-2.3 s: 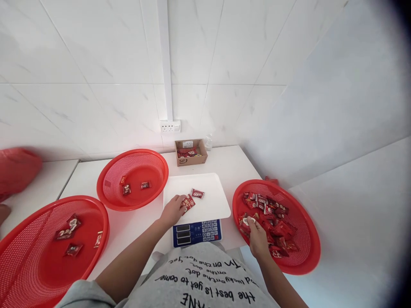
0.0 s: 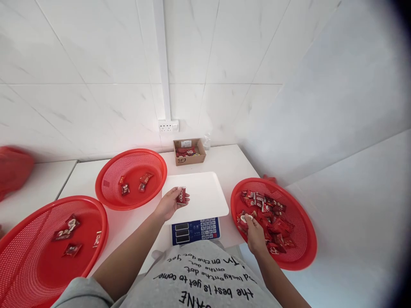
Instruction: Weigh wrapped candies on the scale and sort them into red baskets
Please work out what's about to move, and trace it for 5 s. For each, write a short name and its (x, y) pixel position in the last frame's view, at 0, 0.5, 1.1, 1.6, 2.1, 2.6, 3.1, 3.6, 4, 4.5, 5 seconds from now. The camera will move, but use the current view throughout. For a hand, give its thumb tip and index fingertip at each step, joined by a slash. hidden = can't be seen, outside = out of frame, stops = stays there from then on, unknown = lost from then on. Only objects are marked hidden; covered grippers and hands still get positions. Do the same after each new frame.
small red candy with white label: (182, 196) (175, 193) (136, 181) stops
red candy with white emblem: (246, 219) (246, 219) (239, 218) (215, 215) (201, 211) (199, 206) (189, 197) stops
left hand: (182, 187)/(184, 191) (172, 185)/(176, 185) (193, 207)/(196, 207) (220, 212)/(220, 216) (203, 208)/(205, 206) (203, 203)/(203, 201) (199, 204)/(187, 200) (210, 208)/(202, 203) (202, 209)/(199, 204) (199, 212)/(196, 208) (198, 211)/(195, 209)
right hand: (245, 215)/(244, 217) (245, 214)/(244, 216) (243, 213)/(238, 215) (226, 211)/(217, 205) (257, 201)/(257, 194) (263, 206)/(259, 202) (263, 209)/(265, 201) (245, 215)/(243, 200) (269, 204)/(270, 195) (250, 230)/(256, 215) (272, 205)/(273, 203)

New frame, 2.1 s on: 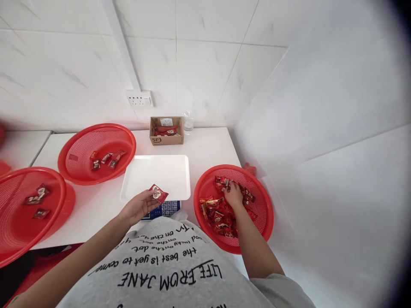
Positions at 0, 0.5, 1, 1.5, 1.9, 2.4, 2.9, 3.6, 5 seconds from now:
red candy with white emblem: (158, 194) (158, 189) (152, 179) stops
red candy with white emblem: hidden hidden hidden hidden hidden hidden (239, 199) (175, 181) (163, 180)
left hand: (155, 192)/(159, 190) (158, 186)/(160, 185) (155, 188)/(147, 182) (164, 192)/(160, 186) (155, 192)/(155, 187) (150, 195)/(151, 191) (148, 194)/(149, 191) (144, 193)/(147, 188) (140, 194)/(144, 192)
right hand: (224, 188)/(228, 182) (227, 195)/(225, 190) (228, 197)/(234, 189) (209, 200)/(212, 186) (233, 193)/(238, 184) (210, 214)/(220, 201) (229, 195)/(233, 193) (166, 184)/(166, 183) (152, 194)/(152, 197)

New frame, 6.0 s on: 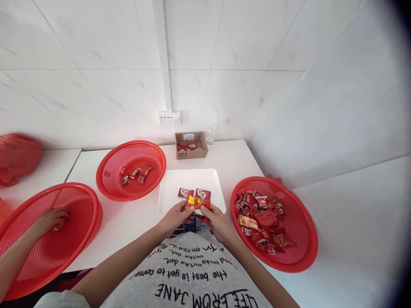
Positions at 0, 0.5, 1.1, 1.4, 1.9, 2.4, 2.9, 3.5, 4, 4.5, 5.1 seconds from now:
large red and yellow packet: (196, 204) (193, 209) (195, 212) (194, 214) (196, 218) (199, 218) (192, 208) (188, 207) (180, 193) stops
left hand: (195, 206)/(196, 205) (192, 205)/(192, 203) (196, 209)/(195, 208) (196, 214)/(193, 211) (197, 215)/(195, 213) (199, 217)/(204, 214) (192, 206)/(195, 205) (190, 205)/(189, 210) (182, 209)/(178, 203) (191, 218)/(189, 217) (192, 216)/(188, 215)
right hand: (202, 206)/(196, 203) (196, 212)/(192, 213) (198, 207)/(196, 213) (196, 211)/(193, 210) (196, 209)/(193, 211) (196, 206)/(196, 213) (195, 209)/(194, 217) (203, 214)/(200, 223) (248, 220)/(246, 218) (246, 223)/(244, 212) (237, 214)/(234, 202)

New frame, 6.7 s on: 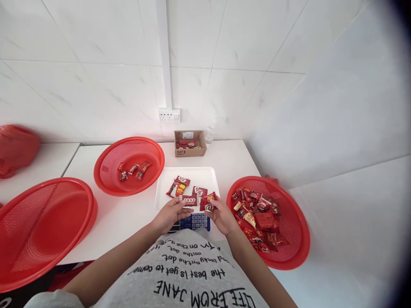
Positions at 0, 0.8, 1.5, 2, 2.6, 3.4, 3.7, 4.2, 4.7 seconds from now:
small red candy with white label: (188, 200) (175, 203) (185, 211) (188, 210) (187, 203) (188, 204) (188, 203) (199, 191) (205, 176)
small red and gold candy: (211, 198) (188, 195) stops
red candy with white lettering: (206, 204) (200, 208) (194, 202) stops
left hand: (188, 200)/(189, 200) (173, 202)/(174, 203) (182, 210)/(184, 211) (183, 205)/(180, 212) (181, 200)/(180, 207) (183, 202)/(182, 212) (183, 202)/(181, 213) (182, 211)/(177, 219) (180, 207)/(180, 209)
right hand: (209, 199)/(207, 194) (200, 210)/(203, 199) (190, 211)/(191, 215) (193, 206)/(197, 212) (194, 204)/(195, 211) (192, 206)/(195, 213) (193, 206)/(196, 213) (202, 194)/(205, 201) (192, 211)/(191, 202)

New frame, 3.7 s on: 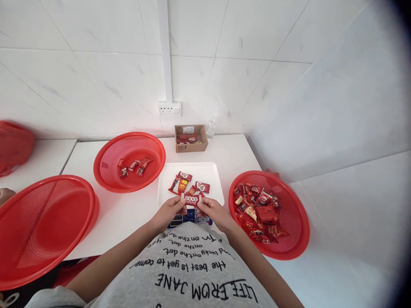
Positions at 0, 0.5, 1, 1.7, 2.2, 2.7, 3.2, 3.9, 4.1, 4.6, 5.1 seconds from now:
red candy with white emblem: (202, 187) (202, 187) (202, 187) (202, 187) (199, 183) (196, 183) stops
large red and yellow packet: (179, 185) (179, 185) (179, 185) (180, 192) (169, 197) (167, 200) (170, 200) (178, 211) (186, 212) (207, 215) (226, 215)
small red candy with white label: (191, 199) (202, 186) (208, 172) (208, 172) (208, 172) (208, 172) (203, 176) (203, 183) stops
left hand: (187, 198)/(185, 209) (186, 207)/(181, 214) (184, 203)/(184, 205) (176, 199)/(176, 184) (172, 200)/(171, 194) (168, 204)/(168, 198) (172, 206)/(173, 198) (178, 214)/(185, 206) (188, 207)/(193, 206) (208, 208)/(211, 205) (226, 209)/(227, 206)
right hand: (197, 202)/(200, 209) (206, 190)/(208, 197) (195, 206)/(194, 197) (201, 202)/(198, 195) (197, 195)/(195, 186) (176, 192)/(175, 182) (199, 188)/(199, 181) (237, 208)/(235, 201) (237, 217)/(236, 204) (260, 203)/(256, 202) (253, 215)/(248, 206)

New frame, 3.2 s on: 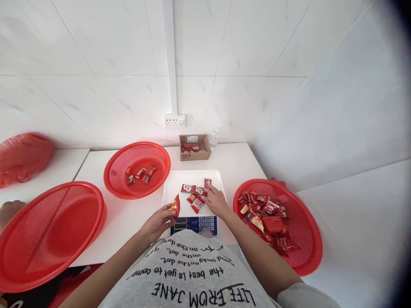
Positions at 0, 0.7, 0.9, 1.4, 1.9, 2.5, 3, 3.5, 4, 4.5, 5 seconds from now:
large red and yellow packet: (175, 206) (183, 216) (192, 218) (215, 222) (236, 223) (234, 218) (235, 215) (230, 216) (218, 218) (204, 217) (214, 222)
left hand: (176, 212)/(178, 205) (182, 219)/(189, 212) (193, 213)/(197, 212) (212, 215)/(215, 212) (230, 216)/(231, 214) (228, 212)/(229, 211) (229, 210)/(231, 210) (226, 211)/(226, 211) (220, 218)/(219, 223) (210, 220)/(205, 210) (180, 203)/(174, 191)
right hand: (203, 195)/(203, 188) (242, 217)/(241, 210) (243, 227)/(241, 214) (267, 212)/(263, 211) (259, 225)/(254, 215) (269, 222)/(268, 213) (279, 210)/(276, 208) (277, 204)/(274, 203) (271, 200)/(268, 200) (206, 208)/(200, 208) (215, 201)/(210, 204)

